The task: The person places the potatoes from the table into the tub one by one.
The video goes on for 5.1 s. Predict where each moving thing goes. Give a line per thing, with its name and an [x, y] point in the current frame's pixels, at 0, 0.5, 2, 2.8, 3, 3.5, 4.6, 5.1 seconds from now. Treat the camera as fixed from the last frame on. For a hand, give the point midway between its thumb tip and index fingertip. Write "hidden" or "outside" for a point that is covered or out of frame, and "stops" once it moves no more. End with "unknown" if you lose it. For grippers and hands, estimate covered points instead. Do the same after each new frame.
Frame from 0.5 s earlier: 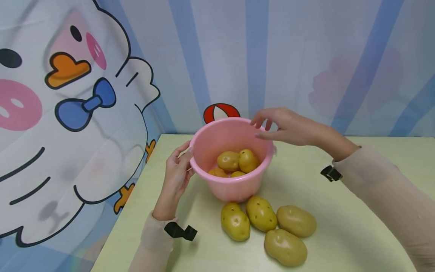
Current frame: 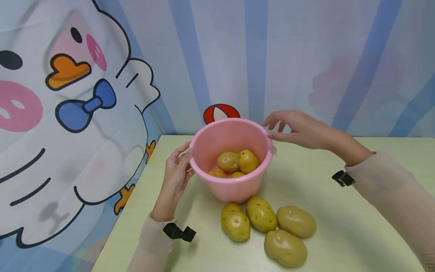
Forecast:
right hand: [262, 133] [272, 138] [281, 181] [279, 198] [279, 202] [279, 208] stops

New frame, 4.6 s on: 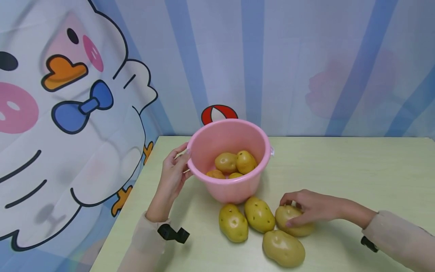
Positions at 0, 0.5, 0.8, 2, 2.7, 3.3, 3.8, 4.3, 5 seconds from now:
smooth tan potato: [294, 221] [295, 220] [297, 218] [304, 198] [308, 186] [310, 179] [310, 171] [305, 162] [295, 149]
right hand: [278, 210] [279, 209] [281, 208] [286, 189] [289, 177] [290, 171] [290, 164] [286, 156] [278, 146]

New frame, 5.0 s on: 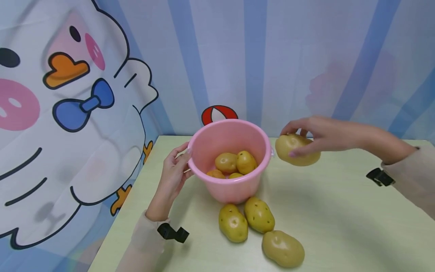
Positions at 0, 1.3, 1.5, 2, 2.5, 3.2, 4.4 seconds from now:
smooth tan potato: [298, 150] [254, 140] [248, 167] stops
right hand: [278, 146] [240, 138] [236, 137] [238, 140] [244, 140] [255, 144] [274, 176]

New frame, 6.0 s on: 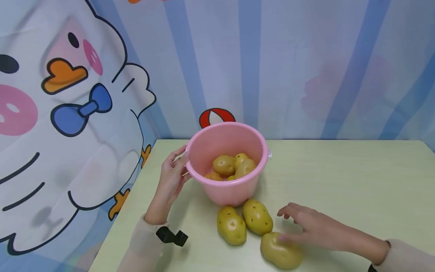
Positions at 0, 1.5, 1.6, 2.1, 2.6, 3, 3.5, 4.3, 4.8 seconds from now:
large tan potato: [281, 250] [282, 251] [282, 251] [283, 251] [288, 245] [291, 235] [294, 224] [294, 199] [288, 180]
right hand: [272, 219] [270, 237] [270, 238] [272, 236] [277, 231] [281, 223] [283, 212] [284, 188] [277, 172]

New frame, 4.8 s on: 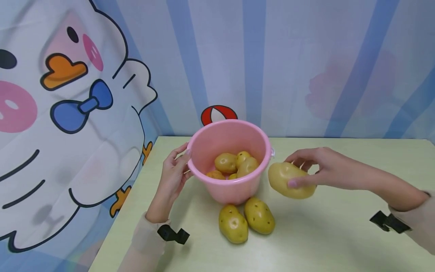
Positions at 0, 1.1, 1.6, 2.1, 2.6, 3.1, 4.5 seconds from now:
large tan potato: [292, 180] [268, 143] [223, 164] stops
right hand: [280, 172] [258, 140] [241, 133] [242, 138] [248, 138] [255, 142] [272, 171]

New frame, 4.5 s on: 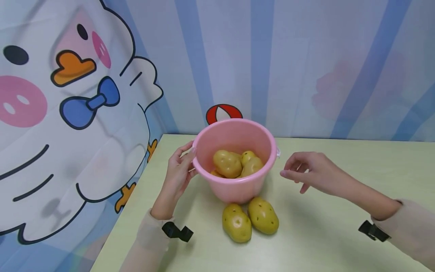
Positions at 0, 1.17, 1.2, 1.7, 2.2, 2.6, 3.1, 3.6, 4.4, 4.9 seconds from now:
yellow potato with dark spots: [263, 216] [263, 216] [263, 216] [263, 216] [263, 215] [263, 215] [263, 216] [266, 213] [274, 207] [283, 201]
right hand: [277, 171] [263, 194] [262, 195] [255, 199] [254, 202] [252, 202] [252, 204] [254, 200] [262, 194] [270, 189]

